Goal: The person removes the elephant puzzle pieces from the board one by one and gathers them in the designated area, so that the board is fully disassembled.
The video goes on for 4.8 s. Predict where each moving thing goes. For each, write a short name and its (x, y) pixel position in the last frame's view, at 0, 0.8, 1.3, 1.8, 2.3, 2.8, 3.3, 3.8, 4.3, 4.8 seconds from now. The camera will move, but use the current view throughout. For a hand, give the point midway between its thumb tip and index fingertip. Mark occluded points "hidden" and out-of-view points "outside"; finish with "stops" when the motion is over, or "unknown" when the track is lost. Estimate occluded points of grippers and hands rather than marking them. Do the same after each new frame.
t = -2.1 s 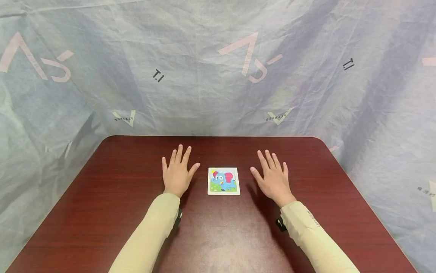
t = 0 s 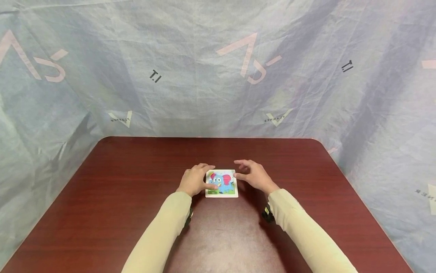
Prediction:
right hand: (237, 169) (234, 173) (233, 175) stops

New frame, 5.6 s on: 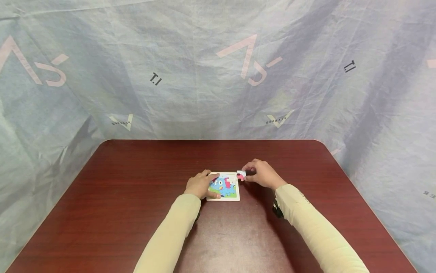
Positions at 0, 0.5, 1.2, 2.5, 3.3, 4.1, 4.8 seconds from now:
right hand: (246, 175) (251, 176) (252, 178) (248, 175) (239, 183) (236, 186) (236, 186)

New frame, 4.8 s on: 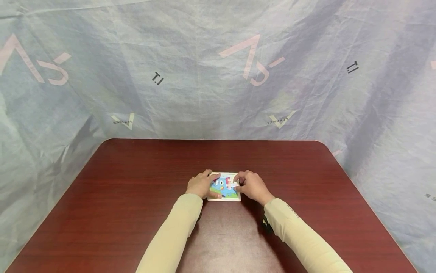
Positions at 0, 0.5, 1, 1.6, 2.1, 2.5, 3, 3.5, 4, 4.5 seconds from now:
pink, blue and white edge puzzle piece: (232, 184) (231, 183) (232, 184) (232, 182) (232, 183) (231, 183) (231, 182) (231, 182) (235, 178) (246, 175)
right hand: (237, 187) (237, 186) (237, 187) (238, 185) (237, 185) (237, 185) (236, 184) (236, 184) (240, 179) (252, 176)

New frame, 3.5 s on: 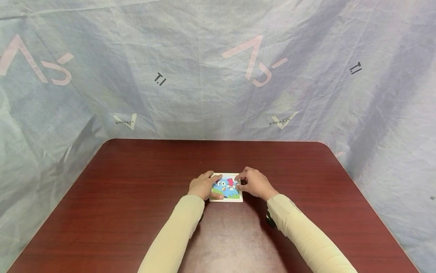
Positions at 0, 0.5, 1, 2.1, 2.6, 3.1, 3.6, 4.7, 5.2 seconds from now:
pink, blue and white edge puzzle piece: (233, 183) (237, 178) (248, 176) (264, 178) stops
right hand: (238, 185) (242, 180) (254, 177) (269, 179) (269, 180) (269, 180) (265, 179) (242, 188) (238, 192)

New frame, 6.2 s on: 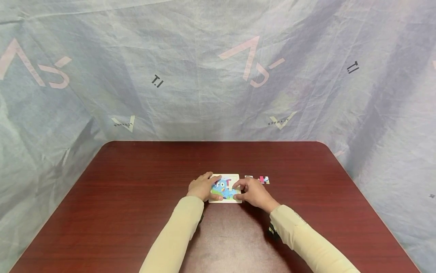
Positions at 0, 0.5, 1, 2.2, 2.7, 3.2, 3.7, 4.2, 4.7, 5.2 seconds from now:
blue and green corner puzzle piece: (232, 195) (233, 194) (234, 195) (234, 190) (238, 185) (251, 180) (266, 179) (276, 179) stops
right hand: (236, 194) (237, 192) (238, 197) (238, 193) (243, 187) (256, 182) (271, 180) (281, 180) stops

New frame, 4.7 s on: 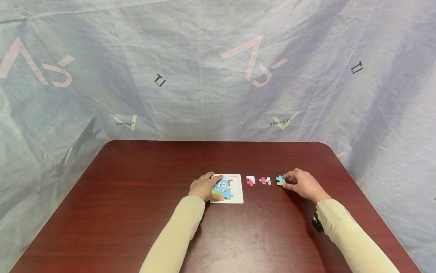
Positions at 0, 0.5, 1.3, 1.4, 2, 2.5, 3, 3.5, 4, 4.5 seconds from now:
right hand: (285, 183) (285, 182) (271, 180) (267, 180) (250, 181) (238, 182) (234, 183) stops

